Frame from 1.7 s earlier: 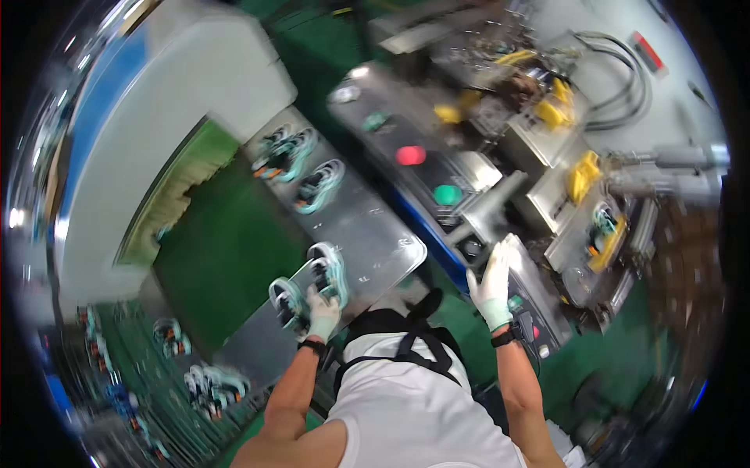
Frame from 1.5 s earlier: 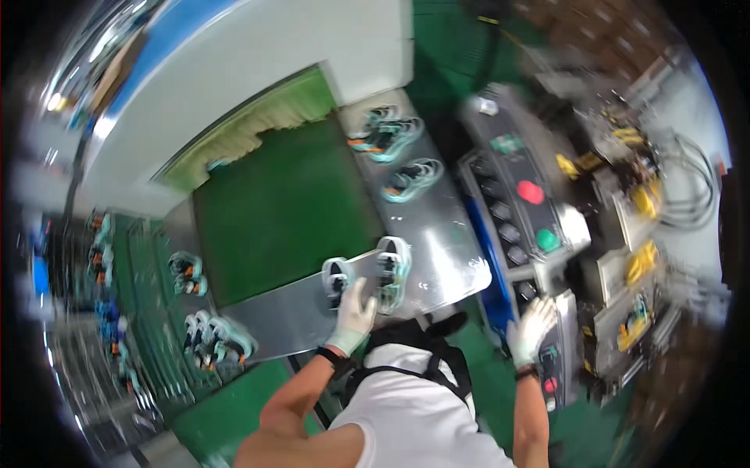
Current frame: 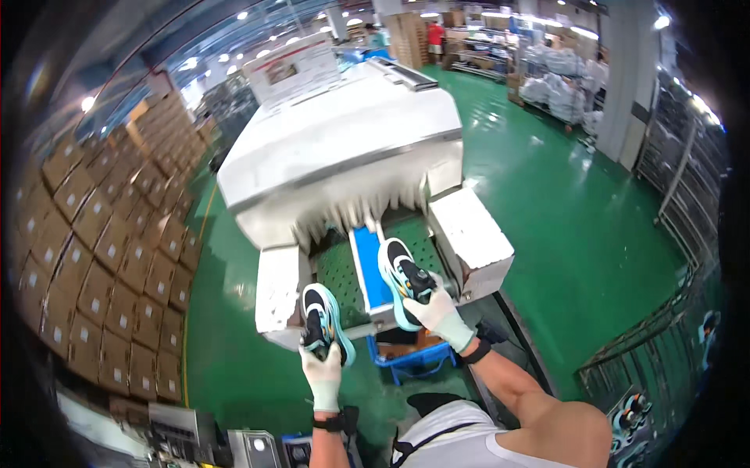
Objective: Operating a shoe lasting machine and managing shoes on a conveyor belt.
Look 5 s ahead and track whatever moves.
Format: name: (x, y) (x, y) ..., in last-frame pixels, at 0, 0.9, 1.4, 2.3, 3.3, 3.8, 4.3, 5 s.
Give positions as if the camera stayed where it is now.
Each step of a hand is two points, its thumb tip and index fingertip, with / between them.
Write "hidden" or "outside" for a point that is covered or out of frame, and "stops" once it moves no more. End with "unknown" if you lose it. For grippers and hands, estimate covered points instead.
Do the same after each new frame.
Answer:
black, white and mint sneaker: (323, 323) hidden hidden hidden (310, 236) stops
black, white and mint sneaker: (405, 281) hidden hidden hidden (367, 237) stops
left hand: (336, 347)/(313, 335) outside unknown
right hand: (406, 304)/(421, 277) (345, 439)/(333, 428) (365, 445)/(355, 438) outside (261, 456)/(260, 454) outside outside unknown

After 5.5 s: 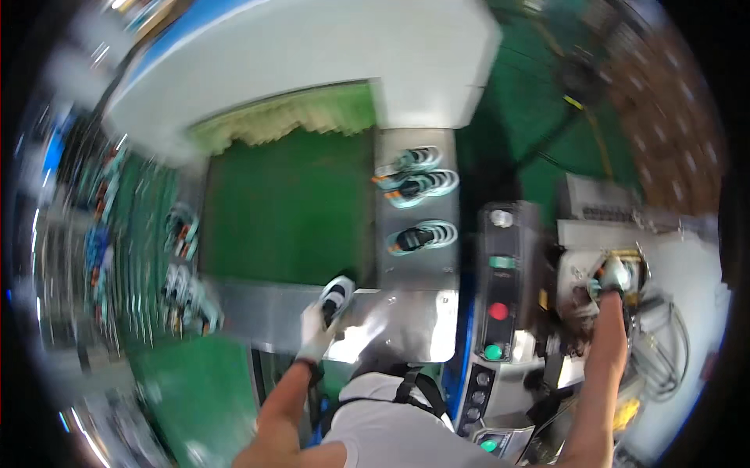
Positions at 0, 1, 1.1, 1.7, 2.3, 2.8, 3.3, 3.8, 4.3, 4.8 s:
black, white and mint sneaker: (334, 302) (317, 321) stops
black, white and mint sneaker: (607, 278) hidden hidden hidden (633, 293) stops
black, white and mint sneaker: (586, 450) (586, 450) (586, 450) (586, 450) (586, 450) (563, 433) (560, 443) (411, 386) (354, 322) (352, 325)
black, white and mint sneaker: hidden (230, 143) (232, 151) (243, 199) (432, 413) outside outside (568, 403) (578, 422) (578, 422)
left hand: (309, 335)/(295, 319) (225, 147)/(220, 142) (233, 152)/(228, 146) (233, 189)/(233, 182) (428, 444)/(454, 441) (559, 428)/(576, 409) (561, 429)/(560, 420) (381, 381)/(380, 362) (346, 340)/(339, 315) (291, 135)/(294, 116)
right hand: (568, 244)/(573, 248) (462, 399)/(488, 382) (459, 447)/(480, 437) (395, 393)/(419, 388) (408, 428)/(438, 416) outside outside (565, 401)/(560, 402) (489, 408)/(522, 410) (430, 439)/(454, 436)

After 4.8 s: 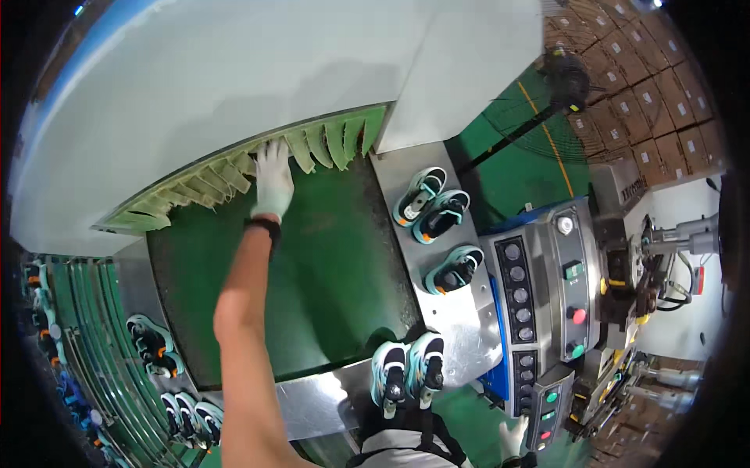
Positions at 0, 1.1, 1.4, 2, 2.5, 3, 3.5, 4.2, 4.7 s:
black, white and mint sneaker: hidden (488, 393) (564, 386) (611, 393) (592, 393) (591, 388) (587, 382) (612, 390) (619, 391)
left hand: (283, 167)/(284, 142) (452, 388)/(446, 354) (532, 365)/(531, 341) (516, 368)/(516, 351) (494, 374)/(491, 359) (487, 375)/(484, 361) (476, 376)/(472, 362) (534, 365)/(545, 341) (620, 276)/(631, 261)
right hand: (505, 425)/(524, 414) (489, 394)/(475, 384) (554, 398)/(543, 372) (586, 404)/(585, 376) (572, 406)/(569, 383) (578, 402)/(572, 385) (584, 392)/(576, 375) (584, 400)/(574, 384) (589, 406)/(591, 382)

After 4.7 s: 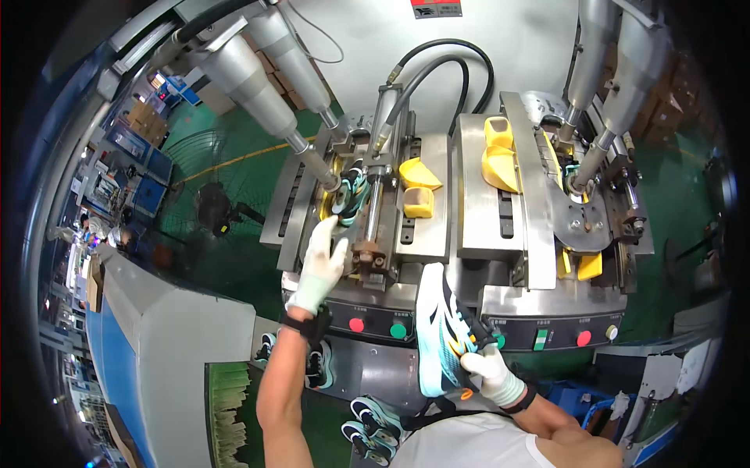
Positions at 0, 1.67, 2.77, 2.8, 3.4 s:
black, white and mint sneaker: (349, 193) (388, 393) (381, 401) (385, 394) (529, 444)
black, white and mint sneaker: (380, 418) (380, 418) (375, 412) (380, 403) (496, 418)
black, white and mint sneaker: (448, 331) (352, 197) (292, 258) (292, 258) hidden
left hand: (343, 243)/(334, 218) (411, 400)/(391, 401) (406, 416)/(383, 407) (408, 418)/(386, 407) (476, 438)/(467, 437)
right hand: (462, 359)/(451, 328) (361, 190)/(362, 186) (394, 401)/(399, 385) (393, 402)/(399, 387) (529, 438)/(536, 423)

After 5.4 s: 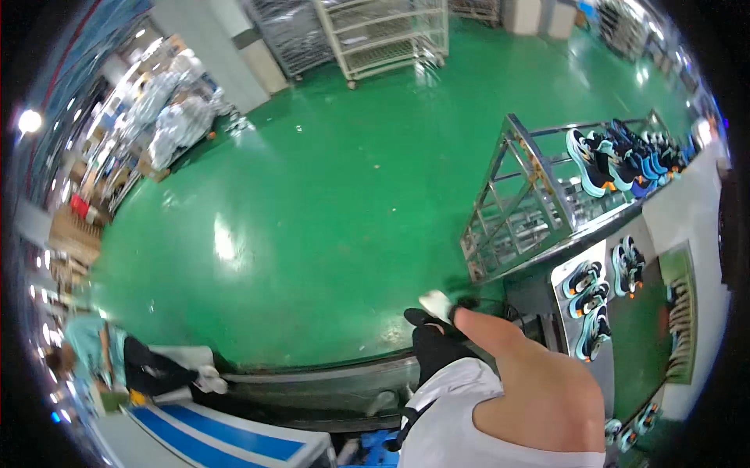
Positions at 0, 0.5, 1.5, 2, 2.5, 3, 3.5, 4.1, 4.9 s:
left hand: outside (308, 328)/(304, 330) (363, 117)/(362, 119) (393, 99)/(390, 102) (441, 44)/(440, 47) (462, 45)/(460, 47) (488, 37)/(486, 39) (522, 32)/(520, 34) (551, 32)/(550, 34)
right hand: (419, 304)/(421, 306) (400, 83)/(393, 99) outside/(409, 0) (471, 76)/(474, 87) (485, 104)/(481, 105) (530, 59)/(527, 64) (533, 61)/(531, 64) (554, 57)/(552, 61) (576, 47)/(571, 49)

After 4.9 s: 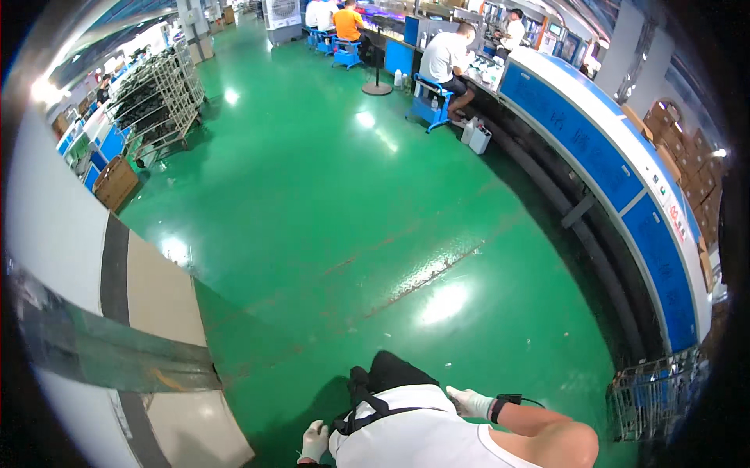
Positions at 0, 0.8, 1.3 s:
left hand: (326, 429)/(322, 423) (259, 279)/(258, 277) (235, 220)/(237, 218)

